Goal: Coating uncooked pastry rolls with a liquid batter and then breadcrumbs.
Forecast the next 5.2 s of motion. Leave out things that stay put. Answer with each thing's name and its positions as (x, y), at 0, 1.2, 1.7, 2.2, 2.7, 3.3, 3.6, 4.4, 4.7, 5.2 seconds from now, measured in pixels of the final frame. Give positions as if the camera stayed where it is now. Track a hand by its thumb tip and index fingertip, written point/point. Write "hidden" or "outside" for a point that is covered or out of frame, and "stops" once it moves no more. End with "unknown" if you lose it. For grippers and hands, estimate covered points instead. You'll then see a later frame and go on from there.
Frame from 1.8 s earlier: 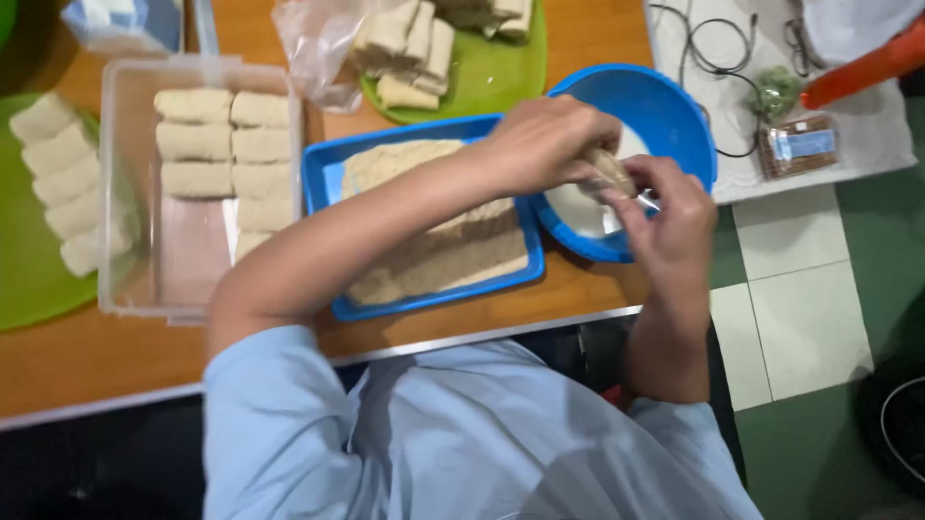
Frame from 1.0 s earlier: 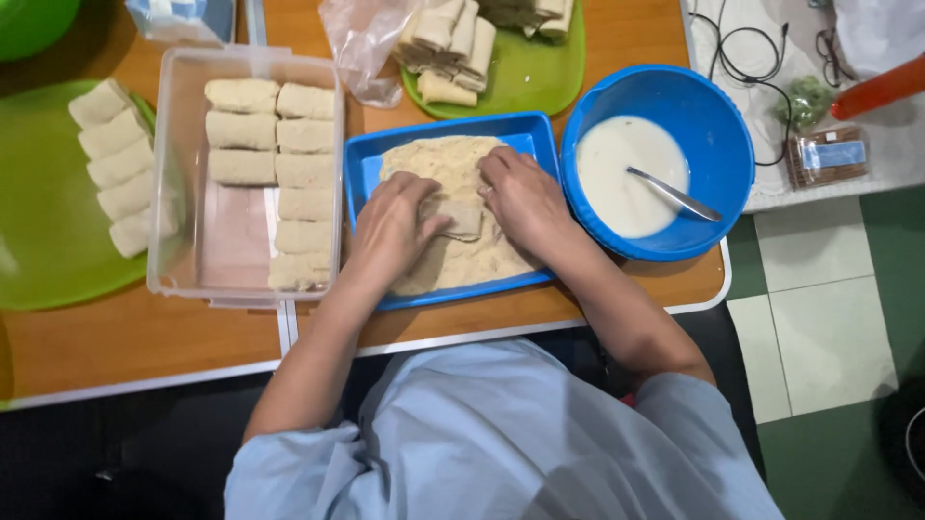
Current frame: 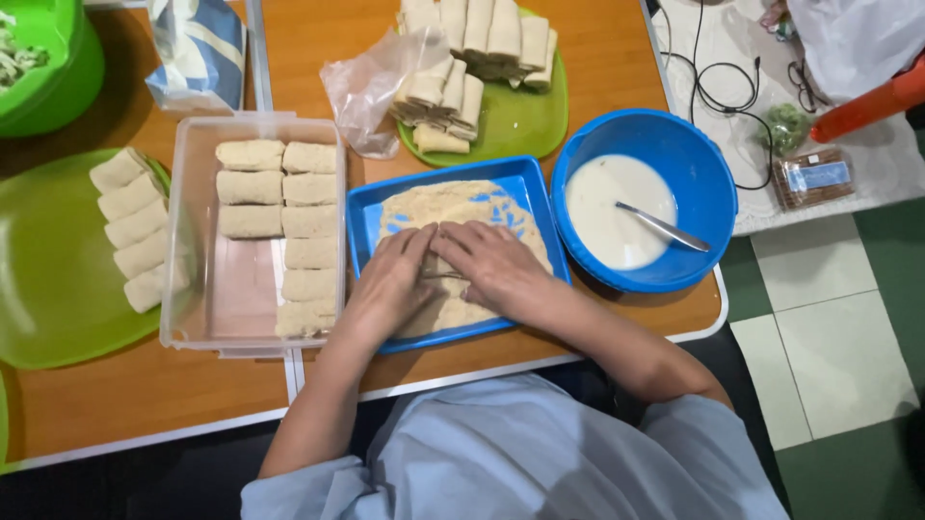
pale folded pastry roll: (445, 257) (454, 243) (450, 251) (449, 253) (453, 247) (460, 239) (461, 240) (454, 253) stops
left hand: (434, 290)/(433, 224) (420, 292)/(409, 213) (427, 287)/(418, 223) stops
right hand: (466, 297)/(430, 241) (469, 300)/(465, 296) (459, 272)/(444, 253) (466, 270)/(443, 248) (478, 261)/(457, 241) (488, 318)/(471, 289) (482, 301)/(471, 293) (469, 284)/(445, 247) (456, 291)/(441, 244) (456, 295)/(440, 245)

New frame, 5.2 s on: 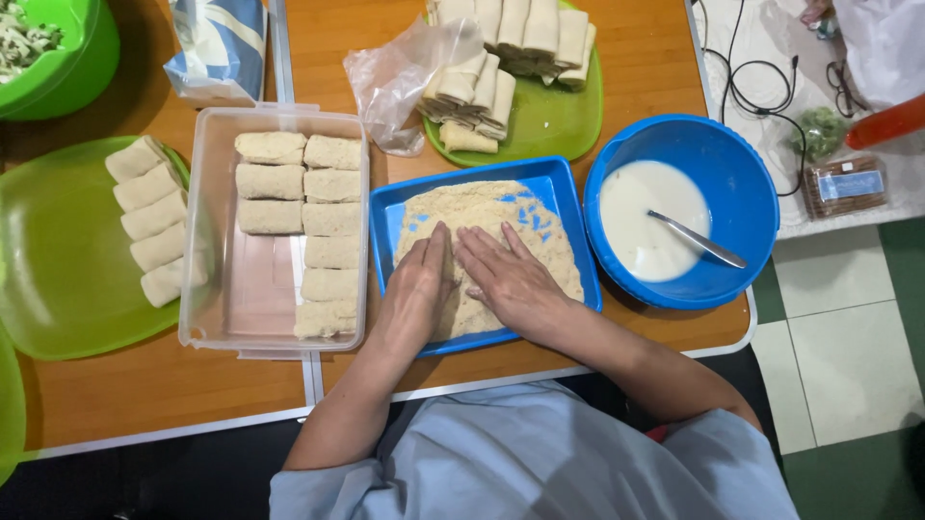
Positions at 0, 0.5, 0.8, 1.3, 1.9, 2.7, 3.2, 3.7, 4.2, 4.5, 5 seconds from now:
pale folded pastry roll: (470, 250) (478, 242) (478, 242) (469, 247) (476, 247) (479, 241) (468, 254) (472, 248) (477, 245) (480, 232) (488, 234)
left hand: (445, 282)/(441, 222) (457, 303)/(437, 230) (450, 309)/(441, 249) (439, 271)/(438, 236) (453, 278)/(454, 241) (445, 292)/(445, 224) (443, 271)/(445, 226) (449, 277)/(451, 237) (457, 286)/(454, 230) stops
right hand: (471, 294)/(457, 244) (515, 309)/(520, 241) (525, 298)/(520, 256) (496, 270)/(478, 240) (480, 290)/(477, 230) (494, 315)/(465, 282) (479, 273)/(464, 251) (488, 278)/(469, 227) (485, 269)/(483, 227) (495, 245)/(494, 214) (504, 306)/(498, 264)

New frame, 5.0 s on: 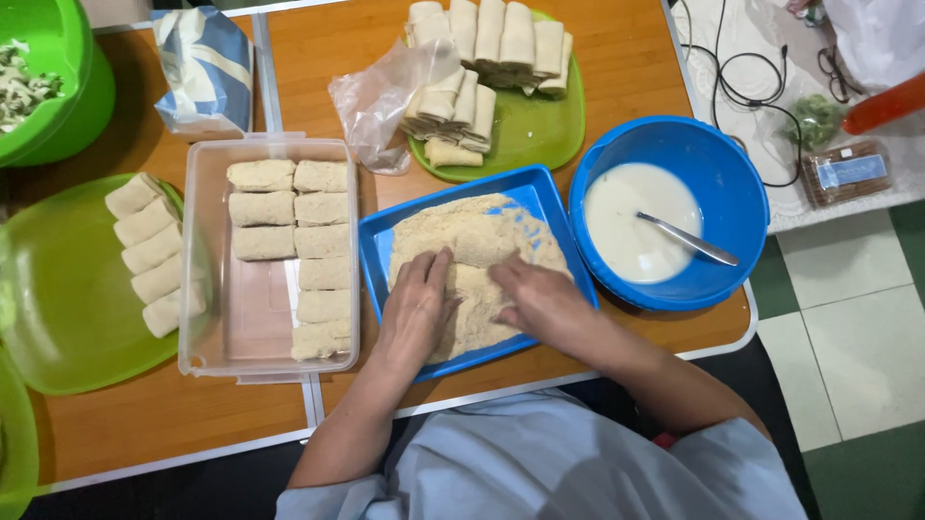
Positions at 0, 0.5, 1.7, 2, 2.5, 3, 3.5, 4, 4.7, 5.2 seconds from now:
pale folded pastry roll: (481, 247) (471, 275) (471, 260) (476, 264) (465, 267) (457, 249) (458, 244) (467, 243) (468, 244) (484, 238)
left hand: (454, 303)/(446, 247) (462, 301)/(462, 248) (454, 290)/(441, 245) (462, 325)/(445, 241) (441, 297)/(444, 245) (445, 270)/(437, 228) (456, 260)/(443, 233) (455, 275)/(441, 225) (468, 266)/(467, 219) (471, 263)/(475, 225)
right hand: (501, 318)/(493, 276) (482, 294)/(466, 267) (514, 310)/(514, 272) (524, 313)/(509, 301) (484, 286)/(468, 251) (479, 273)/(465, 228) (478, 253)/(470, 219) (494, 231)/(478, 221) (487, 272)/(470, 229) (489, 260)/(487, 230)

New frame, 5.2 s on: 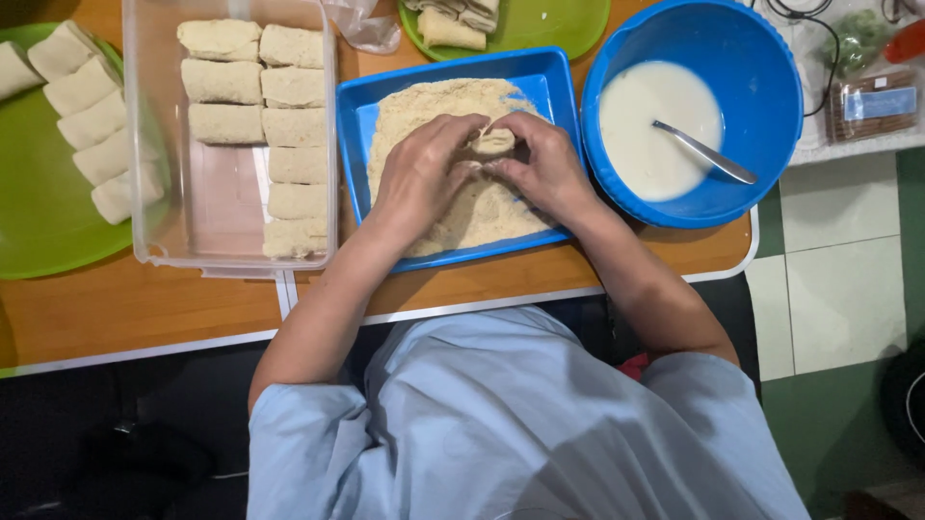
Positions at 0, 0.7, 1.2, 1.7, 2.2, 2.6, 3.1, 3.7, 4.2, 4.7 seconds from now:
pale folded pastry roll: (488, 142) (481, 148) (488, 166) (470, 135) (469, 152) (470, 151) (468, 151) (476, 161) (361, 141) (230, 169)
left hand: (471, 169)/(481, 121) (466, 161)/(468, 128) (468, 170)/(479, 151) (465, 154)/(456, 115) (462, 171)/(459, 141) (458, 172)/(463, 145) (449, 162)/(455, 149) (455, 172)/(460, 156) (369, 151)/(365, 117) (214, 170)/(219, 150)
right hand: (490, 169)/(492, 132) (486, 173)/(492, 147) (495, 182)/(494, 160) (489, 162)/(490, 127) (517, 157)/(513, 133) (522, 171)/(519, 173) (516, 179)/(520, 173) (515, 188)/(511, 182) (500, 195)/(493, 174) (484, 205)/(477, 185)

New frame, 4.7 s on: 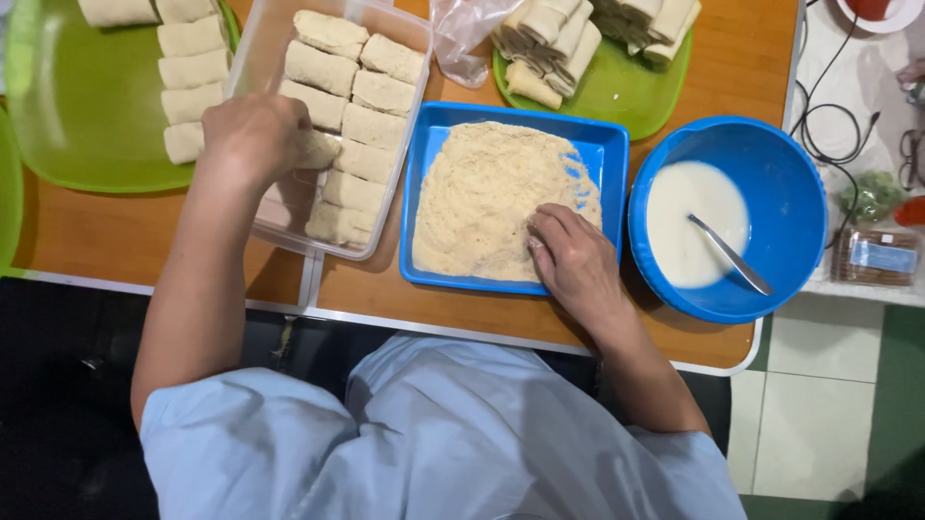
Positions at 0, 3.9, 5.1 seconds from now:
pale folded pastry roll: (308, 149) (358, 127) (358, 127)
pale folded pastry roll: hidden (640, 21) (728, 203)
left hand: (292, 146)/(301, 130) (649, 4)/outside (719, 227)/(742, 194)
right hand: (533, 242)/(533, 222) (542, 254)/(548, 252) (760, 256)/(768, 247)

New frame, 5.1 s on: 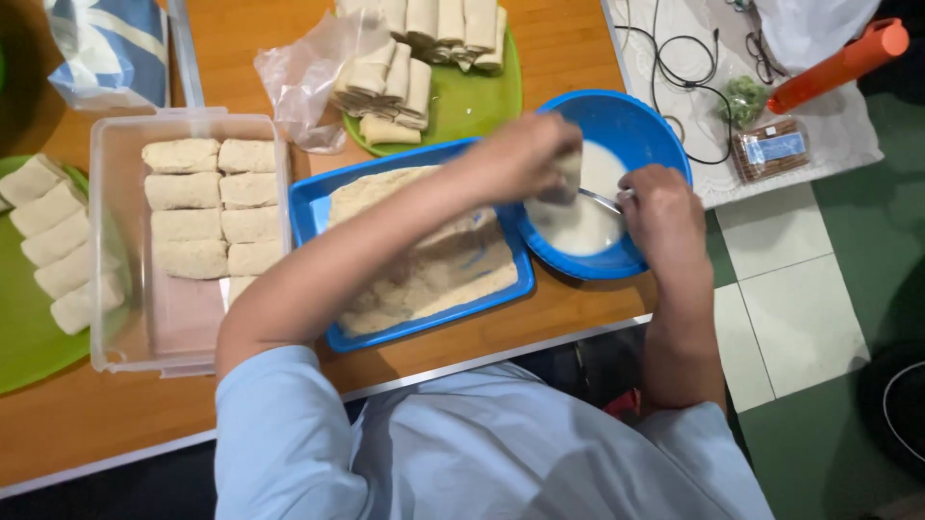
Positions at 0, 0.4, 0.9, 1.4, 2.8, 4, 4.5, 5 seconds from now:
pale folded pastry roll: (564, 170) (568, 172) (545, 149) (544, 153) (544, 167) (541, 163) (541, 185) (537, 181)
metal fork: (601, 201) (596, 202) (600, 176) (583, 190) (611, 162) (586, 211) (634, 173) (616, 167)
left hand: (567, 193)/(571, 157) (565, 181)/(576, 154) (542, 155)/(550, 125) (540, 154)/(548, 132) (542, 149)/(542, 147) (537, 144)/(542, 140) (540, 168)/(546, 163) (528, 142)/(537, 137)
right hand: (622, 199)/(623, 189) (613, 210)/(611, 207) (623, 195)/(612, 186) (608, 203)/(600, 193) (649, 185)/(641, 176) (618, 224)/(603, 212) (674, 197)/(667, 195) (655, 190)/(645, 186)

